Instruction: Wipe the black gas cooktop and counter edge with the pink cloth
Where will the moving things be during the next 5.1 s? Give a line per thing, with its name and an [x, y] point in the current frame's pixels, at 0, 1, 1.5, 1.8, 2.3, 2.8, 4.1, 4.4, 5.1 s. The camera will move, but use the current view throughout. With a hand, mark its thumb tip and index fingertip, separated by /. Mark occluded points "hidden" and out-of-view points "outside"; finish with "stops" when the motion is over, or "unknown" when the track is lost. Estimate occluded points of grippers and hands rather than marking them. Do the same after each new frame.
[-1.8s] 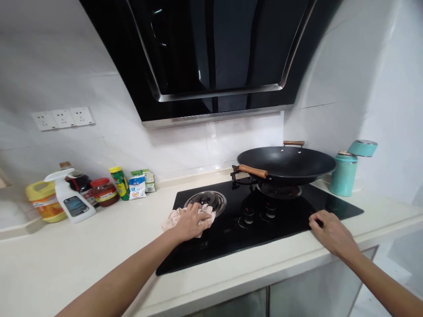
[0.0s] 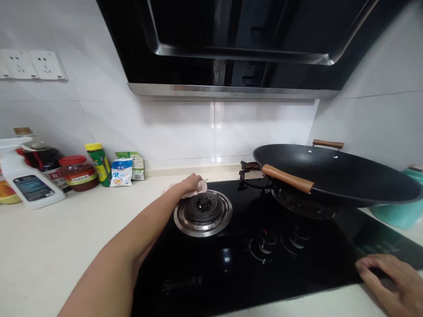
pink cloth: [194, 188] hidden hidden [151, 250] [150, 264] [159, 276] outside outside outside
right hand: [359, 269]/[359, 269] [365, 266]/[360, 267] [364, 265]/[358, 266] [363, 265]/[356, 264] [362, 264]/[355, 264] [359, 264]/[352, 263] outside unknown

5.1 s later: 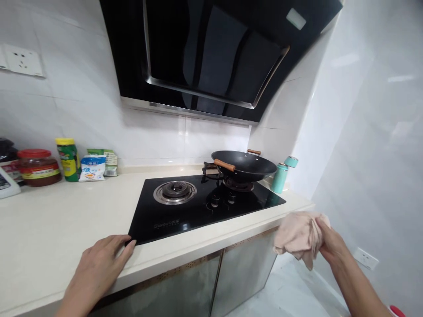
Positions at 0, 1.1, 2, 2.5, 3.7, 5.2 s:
pink cloth: [299, 236] [248, 199] [223, 222] [187, 229] hidden hidden
right hand: [312, 218]/[309, 219] [243, 197]/[240, 194] [220, 220]/[221, 214] [180, 229]/[182, 225] unknown

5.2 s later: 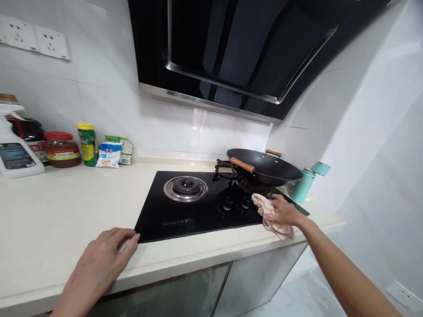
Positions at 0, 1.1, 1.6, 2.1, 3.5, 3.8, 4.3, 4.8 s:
pink cloth: hidden [159, 257] [286, 232] [334, 246] [204, 227] [183, 231] [151, 265] [256, 240]
left hand: [138, 238]/[134, 239] [132, 237]/[132, 238] [134, 237]/[132, 239] [136, 238]/[134, 238] [131, 237]/[134, 240] [124, 232]/[130, 229] [116, 231]/[123, 231] [130, 239]/[132, 240]

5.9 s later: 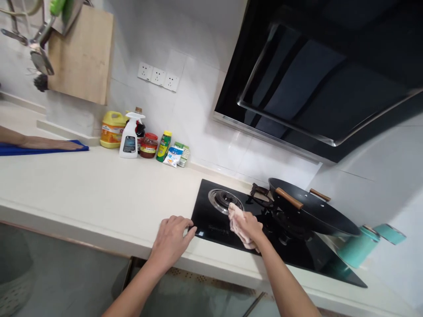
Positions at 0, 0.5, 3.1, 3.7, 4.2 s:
pink cloth: [241, 225] [198, 232] [328, 270] [269, 264] [206, 239]
left hand: [195, 227]/[194, 228] [188, 216]/[189, 212] [193, 220]/[188, 220] [196, 223]/[193, 222] [194, 221]/[192, 220]
right hand: [237, 213]/[239, 212] [185, 238]/[188, 224] [322, 260]/[323, 254] [264, 260]/[264, 245] [191, 239]/[197, 221]

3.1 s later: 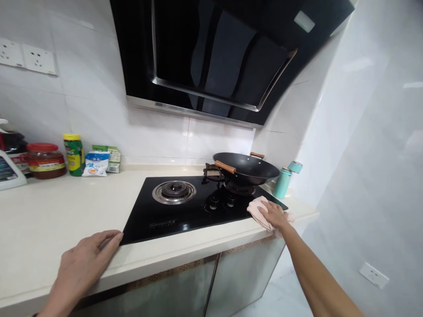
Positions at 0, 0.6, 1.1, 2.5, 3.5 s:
pink cloth: [264, 213] [216, 234] [141, 247] [211, 230] [62, 278]
left hand: [119, 235]/[119, 237] [122, 237]/[124, 237] [117, 237]/[121, 235] [226, 232]/[221, 216] [101, 252]/[98, 235]
right hand: [259, 208]/[261, 202] [209, 234]/[211, 220] [116, 258]/[127, 234] [239, 214]/[241, 216] [238, 216]/[240, 215]

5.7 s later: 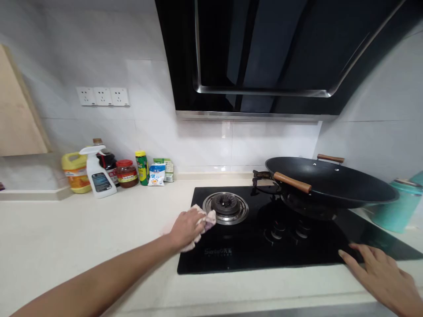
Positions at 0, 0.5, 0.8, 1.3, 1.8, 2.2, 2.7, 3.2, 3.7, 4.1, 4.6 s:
pink cloth: [196, 225] [198, 227] [202, 196] [236, 188] [256, 204] [251, 221] [227, 245] [185, 245] [242, 279] [297, 275] [207, 289]
left hand: [203, 222]/[206, 218] [204, 217]/[206, 213] [206, 190]/[204, 188] [248, 184]/[243, 183] [272, 204]/[270, 197] [270, 218]/[270, 212] [247, 241]/[246, 228] [195, 241]/[195, 228] [268, 280]/[268, 261] [340, 312]/[331, 280] [221, 288]/[224, 269]

